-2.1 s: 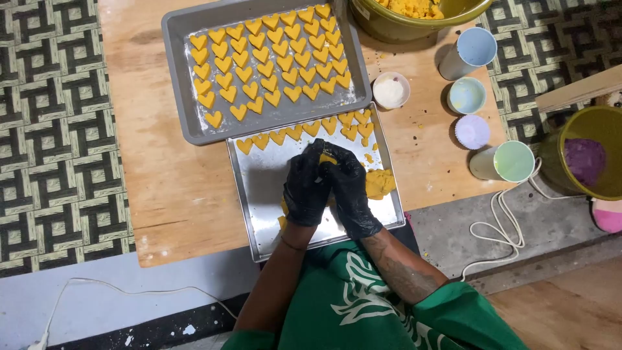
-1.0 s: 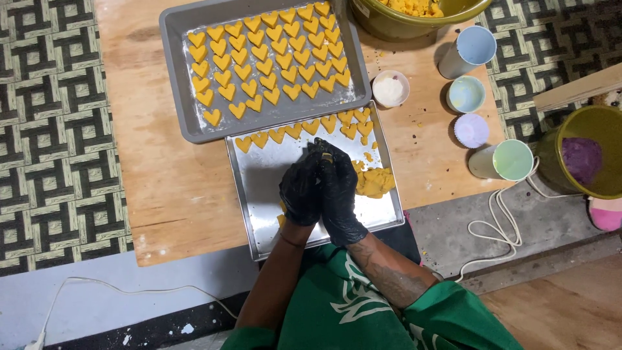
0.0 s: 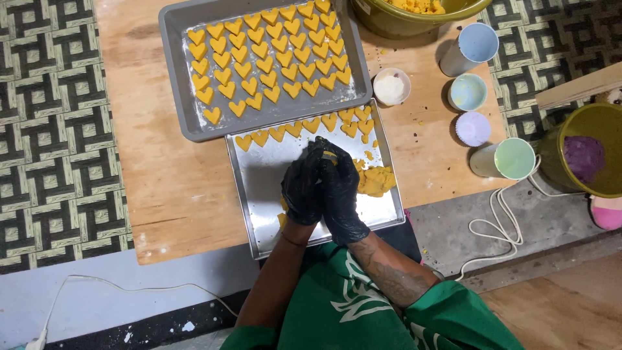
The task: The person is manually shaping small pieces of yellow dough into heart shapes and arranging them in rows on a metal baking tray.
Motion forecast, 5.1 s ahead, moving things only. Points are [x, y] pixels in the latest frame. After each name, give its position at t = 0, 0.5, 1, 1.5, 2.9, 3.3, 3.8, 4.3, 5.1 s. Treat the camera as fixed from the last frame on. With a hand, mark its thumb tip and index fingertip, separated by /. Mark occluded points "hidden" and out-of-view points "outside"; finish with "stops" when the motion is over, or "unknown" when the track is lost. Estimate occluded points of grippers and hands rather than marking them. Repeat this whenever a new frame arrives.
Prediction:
metal heart-shaped cookie cutter: [328, 155] [320, 151] [322, 158] hidden hidden hidden [325, 157] [314, 162] [281, 163]
left hand: [325, 169]/[314, 161] [328, 156]/[309, 138] [331, 163]/[318, 148] [335, 169]/[323, 150] [338, 169]/[320, 145] [337, 171]/[324, 153] [332, 160]/[323, 141] [342, 157]/[306, 132] [292, 164]/[253, 146]
right hand: [321, 154]/[329, 140] [328, 150]/[328, 141] [328, 146]/[329, 136] [319, 161]/[320, 146] [337, 147]/[331, 139] [326, 161]/[328, 144] [336, 159]/[332, 150] [335, 147]/[329, 137] [338, 159]/[333, 147]

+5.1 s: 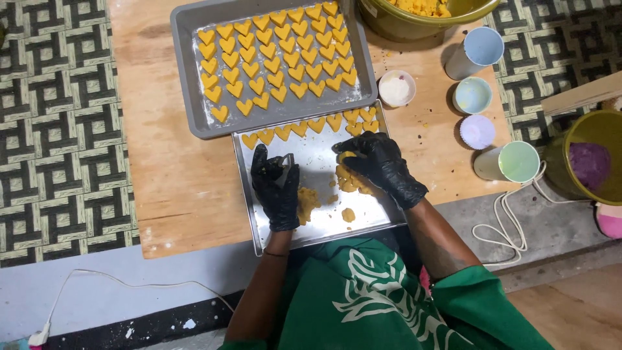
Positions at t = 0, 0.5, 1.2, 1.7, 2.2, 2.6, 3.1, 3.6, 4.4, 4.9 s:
yellow dough heart: [346, 157] [334, 141] [338, 135] stops
metal heart-shaped cookie cutter: [287, 161] [287, 161] [288, 162] [289, 162] [305, 167] [312, 172] stops
small lump of yellow dough: hidden hidden hidden hidden [349, 173] [349, 176] [349, 174] [349, 172] [357, 159] [361, 164]
left hand: [297, 163]/[259, 145] [295, 164]/[260, 145] [296, 164]/[265, 146] [297, 165]/[266, 147] [322, 172]/[298, 152] [322, 184]/[305, 153] [320, 185]/[305, 152] [322, 194]/[310, 153] stops
right hand: [343, 160]/[339, 147] [334, 184]/[330, 153] [319, 173]/[333, 137] [320, 170]/[335, 136] [357, 173]/[355, 141] [352, 199]/[338, 159] [339, 179]/[331, 165] [348, 177]/[340, 157] [362, 144]/[352, 153] [363, 131]/[356, 135]

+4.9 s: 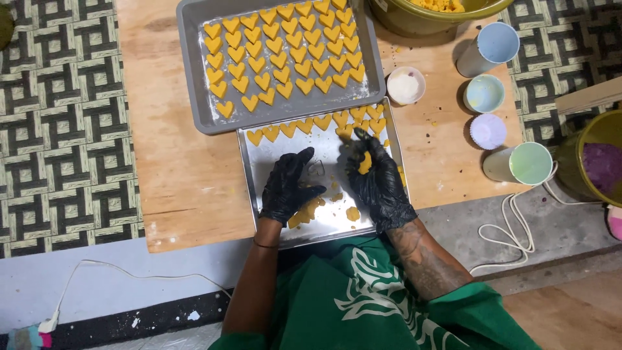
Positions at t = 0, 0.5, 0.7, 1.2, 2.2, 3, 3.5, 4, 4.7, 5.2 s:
small lump of yellow dough: [365, 162] [357, 155] [362, 165] [359, 153] hidden [334, 158] [323, 164] [319, 166] [315, 162] [313, 163]
left hand: [325, 188]/[314, 148] [324, 187]/[313, 149] [324, 185]/[313, 149] [322, 182]/[312, 149] [326, 187]/[314, 150] [319, 179]/[303, 146] [321, 178]/[314, 164] [320, 181]/[312, 168] [316, 174]/[309, 166] [316, 178]/[304, 161]
right hand: [367, 129]/[360, 133] [356, 142]/[342, 128] [366, 138]/[352, 139] [362, 131]/[343, 122] [376, 131]/[375, 167] [324, 162]/[325, 146] [315, 169]/[312, 158] [316, 173]/[314, 160] [312, 164]/[311, 153] [308, 167]/[309, 155]

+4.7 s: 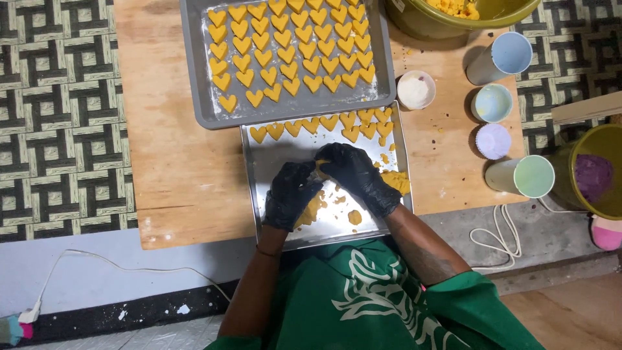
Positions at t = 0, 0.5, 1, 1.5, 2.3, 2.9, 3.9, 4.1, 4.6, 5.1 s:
small lump of yellow dough: [322, 164] [318, 164] [322, 172] [319, 171] [327, 168] [326, 169] [335, 171] stops
left hand: [323, 177]/[315, 168] [321, 180]/[310, 162] [321, 181]/[319, 159] [330, 177]/[318, 163] [328, 177]/[318, 165] [332, 175]/[320, 165] [331, 162]/[319, 163] [335, 158]/[318, 164] [336, 160]/[317, 163] [340, 175]/[319, 165]
right hand: [319, 167]/[318, 156] [313, 169]/[314, 156] [332, 162]/[326, 156] [323, 170]/[322, 167] [333, 154]/[328, 151] [326, 168]/[330, 159] [338, 174]/[336, 163] [340, 176]/[337, 163] [342, 178]/[345, 159] [352, 175]/[360, 156]

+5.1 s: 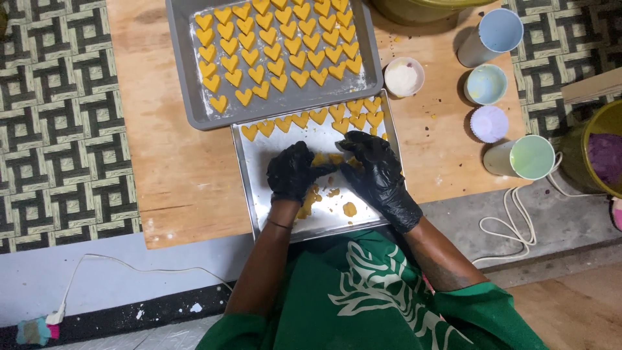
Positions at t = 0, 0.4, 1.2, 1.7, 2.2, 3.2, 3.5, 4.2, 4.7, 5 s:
small lump of yellow dough: [326, 159] [328, 158] [325, 159] [320, 160] [322, 156] [322, 161] [319, 160] [318, 160] [309, 154] [311, 153]
left hand: [331, 165]/[309, 157] [330, 156]/[307, 157] [322, 153]/[299, 157] [322, 168]/[297, 160] [335, 158]/[309, 154] [323, 160]/[298, 150] [322, 170]/[298, 151] [319, 165]/[314, 142] [305, 157]/[304, 145] [307, 155]/[304, 143]
right hand: [336, 163]/[343, 144] [336, 162]/[341, 141] [336, 165]/[339, 143] [335, 166]/[338, 145] [333, 165]/[336, 145] [337, 167]/[339, 146] [335, 168]/[333, 147] [323, 166]/[330, 153] [324, 167]/[329, 155] [315, 162]/[319, 153]

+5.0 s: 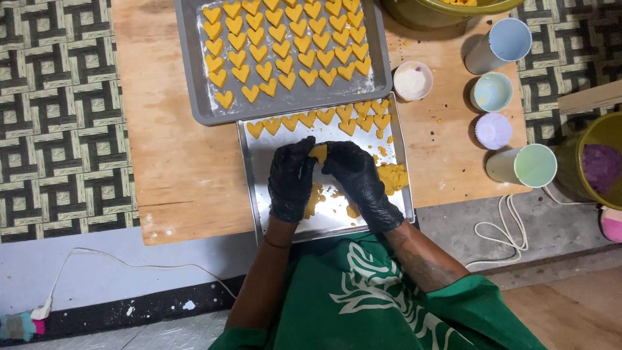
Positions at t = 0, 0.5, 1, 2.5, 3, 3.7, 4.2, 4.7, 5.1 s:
metal heart-shaped cookie cutter: [318, 155] [321, 157] [322, 162] [328, 166] [331, 164] [335, 165] [331, 165] hidden hidden
small lump of yellow dough: [318, 154] [322, 156] [323, 161] [329, 165] [331, 163] [336, 164] [331, 165] [328, 174] [330, 175]
left hand: [313, 155]/[311, 143] [315, 159]/[315, 145] [330, 172]/[317, 147] [343, 169]/[334, 161] [343, 166]/[332, 156] [347, 168]/[337, 155] [338, 168]/[328, 158] [340, 172]/[331, 161] [335, 175]/[329, 164]
right hand: [322, 163]/[326, 154] [320, 164]/[328, 143] [352, 171]/[347, 166] [328, 166]/[332, 151] [327, 168]/[332, 151] [327, 168]/[333, 154] [335, 168]/[334, 156] [332, 160]/[328, 148] [334, 160]/[328, 148]

